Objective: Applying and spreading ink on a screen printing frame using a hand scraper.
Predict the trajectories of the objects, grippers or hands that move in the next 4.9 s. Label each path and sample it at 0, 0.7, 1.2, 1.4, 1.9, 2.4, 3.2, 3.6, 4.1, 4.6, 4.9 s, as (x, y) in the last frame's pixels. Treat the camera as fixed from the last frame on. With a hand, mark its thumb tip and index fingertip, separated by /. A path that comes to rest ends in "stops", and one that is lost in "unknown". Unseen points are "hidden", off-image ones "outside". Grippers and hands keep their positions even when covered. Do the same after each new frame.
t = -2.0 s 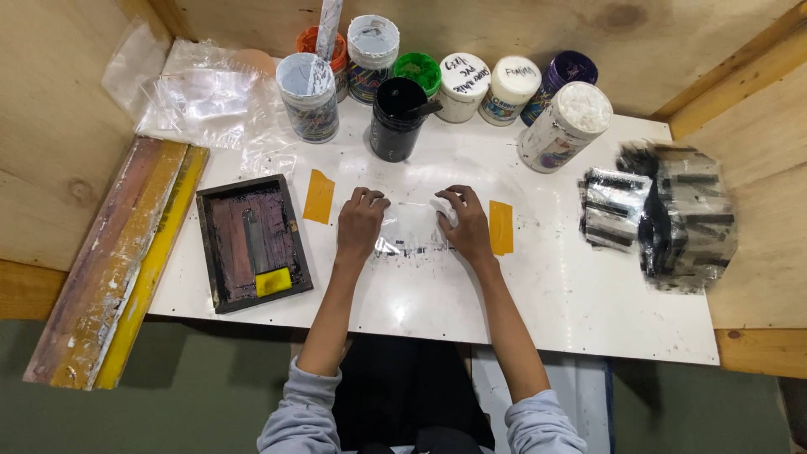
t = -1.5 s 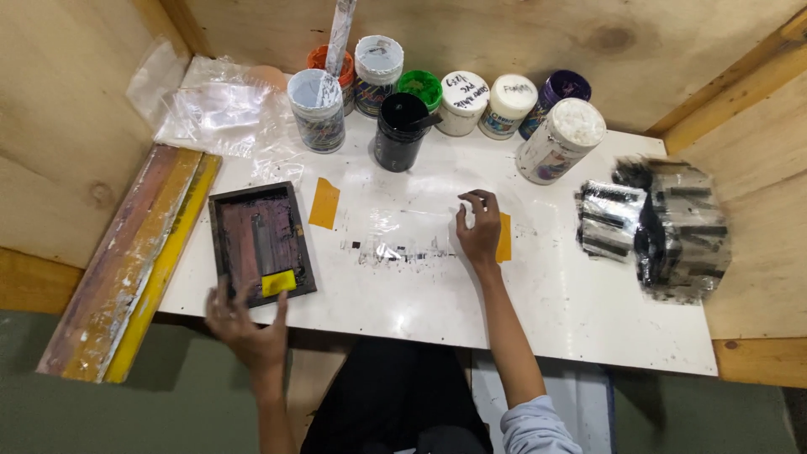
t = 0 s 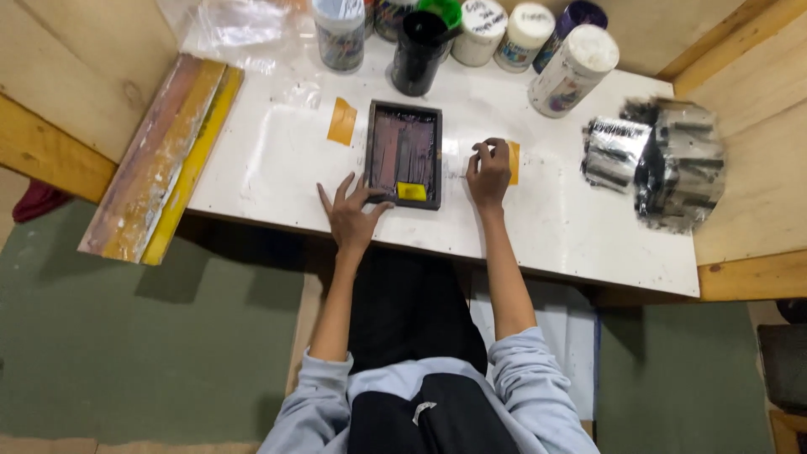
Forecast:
black wooden screen printing frame: (403, 155) (402, 154) (404, 151) (400, 148) (396, 144) (455, 158) (398, 146) stops
left hand: (390, 204)/(381, 194) (387, 205)/(368, 183) (381, 200)/(369, 182) (379, 197)/(364, 175) (372, 195)/(362, 175) (380, 192)/(370, 171) (347, 151)/(358, 132) (351, 149)/(360, 132) (353, 148)/(360, 133) (355, 145)/(358, 130) (350, 113)/(355, 97)
right hand: (480, 152)/(476, 151) (435, 189)/(444, 171) (438, 186)/(445, 172) (435, 181)/(440, 168) (426, 182)/(431, 168) (483, 194)/(500, 187) (434, 180)/(440, 167) (430, 179)/(438, 165) (428, 180)/(435, 165) (432, 176)/(442, 163) (453, 91)/(465, 71)

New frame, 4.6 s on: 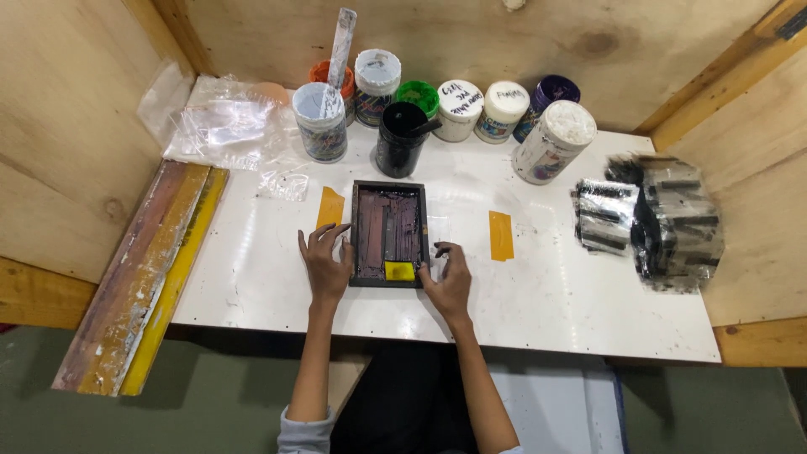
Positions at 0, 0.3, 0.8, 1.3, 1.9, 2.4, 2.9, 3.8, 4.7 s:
black ink stirring stick: (426, 127) (426, 127) (428, 127) (468, 119) (480, 116) (476, 125) (484, 121) (434, 179) (432, 180)
left hand: (344, 240)/(346, 225) (337, 209)/(341, 194) (344, 212)/(355, 201) stops
right hand: (426, 265)/(435, 250) (439, 185)/(448, 164) (441, 121)/(441, 110) (521, 119)/(526, 109) (537, 123)/(543, 115) (532, 122)/(536, 114) (546, 125)/(550, 117) (476, 151)/(478, 140) (474, 152)/(475, 141)

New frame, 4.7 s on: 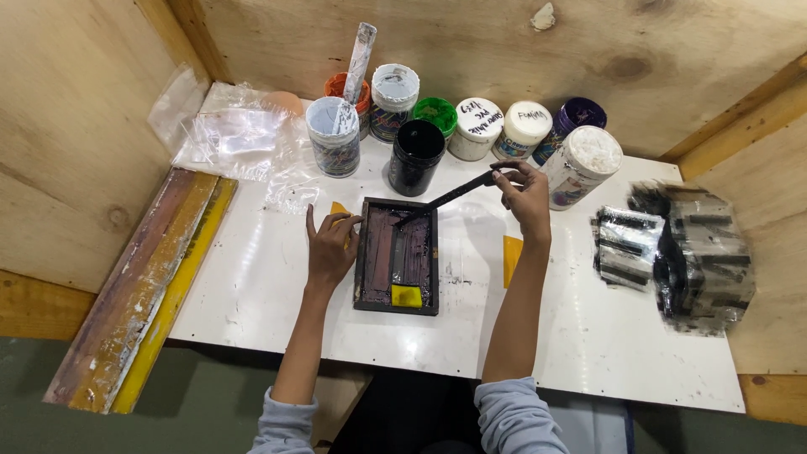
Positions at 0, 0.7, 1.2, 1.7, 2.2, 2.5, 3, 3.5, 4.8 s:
small yellow scraper: (406, 295) (406, 295) (406, 295) (406, 295) (406, 295) (406, 295) (407, 295) (402, 291) (400, 223)
black ink stirring stick: (446, 198) (449, 198) (448, 199) (480, 151) (453, 144) stops
right hand: (494, 175)/(495, 163) (494, 175)/(495, 164) (492, 174)/(493, 164) (537, 154)/(542, 144) (472, 142)/(471, 129) (467, 168)/(472, 144) (406, 311)/(403, 293) (409, 309)/(397, 289) (405, 232)/(399, 222)

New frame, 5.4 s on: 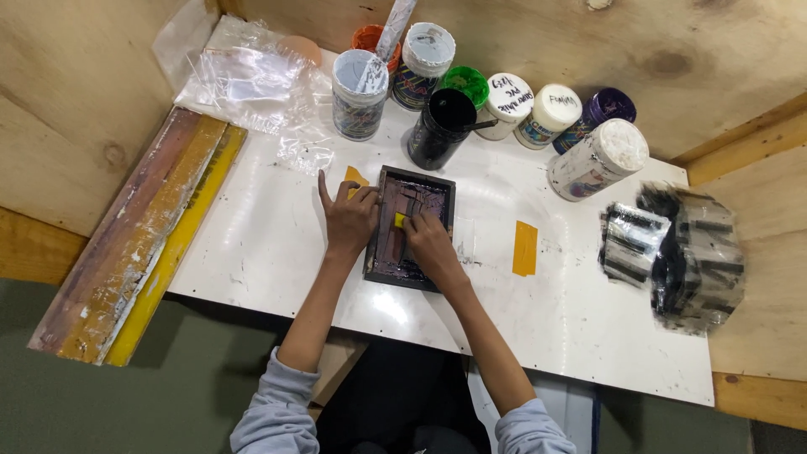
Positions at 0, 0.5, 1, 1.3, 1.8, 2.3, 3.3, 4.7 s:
small yellow scraper: (402, 221) (399, 248) (399, 253) (418, 199) (412, 193) (403, 227) (416, 252) (408, 245)
right hand: (410, 231)/(404, 221) (405, 261)/(398, 249) (409, 262)/(404, 255) (423, 200)/(422, 193) (419, 201)/(415, 192) (411, 238)/(405, 230) (424, 256)/(419, 245) (413, 243)/(415, 237)

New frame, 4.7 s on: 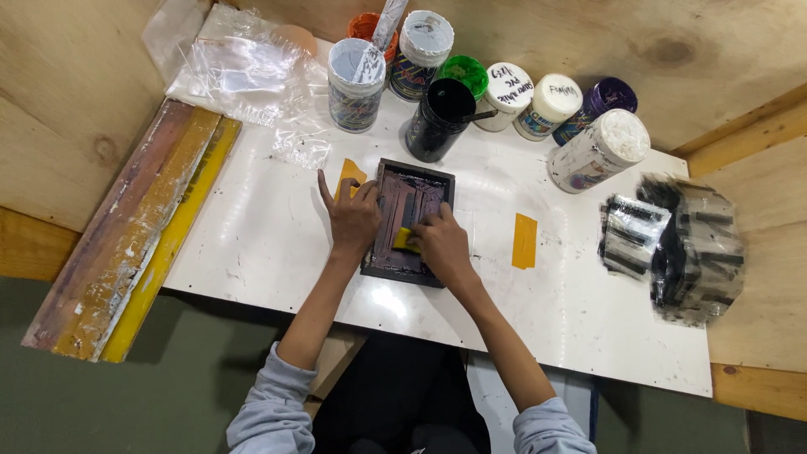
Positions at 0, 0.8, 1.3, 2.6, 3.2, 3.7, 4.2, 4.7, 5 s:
black wooden screen printing frame: (410, 223) (410, 223) (410, 223) (400, 225) (437, 232) stops
small yellow scraper: (406, 240) (412, 183) (454, 182) (498, 180) (468, 185) (441, 195) stops
left hand: (371, 195)/(377, 190) (371, 193)/(380, 189) (369, 200)/(374, 188) (372, 289)/(365, 280) (413, 285)/(406, 278) (417, 285)/(410, 276) (412, 289)/(408, 279) stops
right hand: (411, 238)/(413, 232) (418, 183)/(422, 177) (454, 180)/(453, 177) (503, 176)/(496, 177) (470, 186)/(479, 178) (447, 199)/(446, 192) stops

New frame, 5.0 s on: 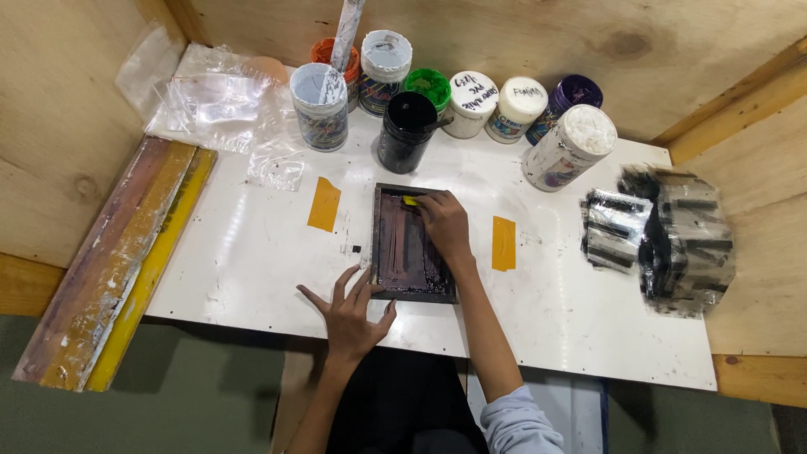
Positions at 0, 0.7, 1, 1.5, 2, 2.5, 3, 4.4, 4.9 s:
small yellow scraper: (412, 201) (411, 208) (409, 221) (408, 246) (408, 262) (405, 273) (415, 211) (427, 230) (448, 219)
right hand: (419, 206)/(417, 199) (420, 215)/(412, 209) (419, 231)/(410, 224) (418, 258)/(406, 249) (420, 278)/(407, 263) (418, 284)/(406, 272) (424, 210)/(422, 204) (433, 235)/(433, 228) (451, 222)/(449, 211)

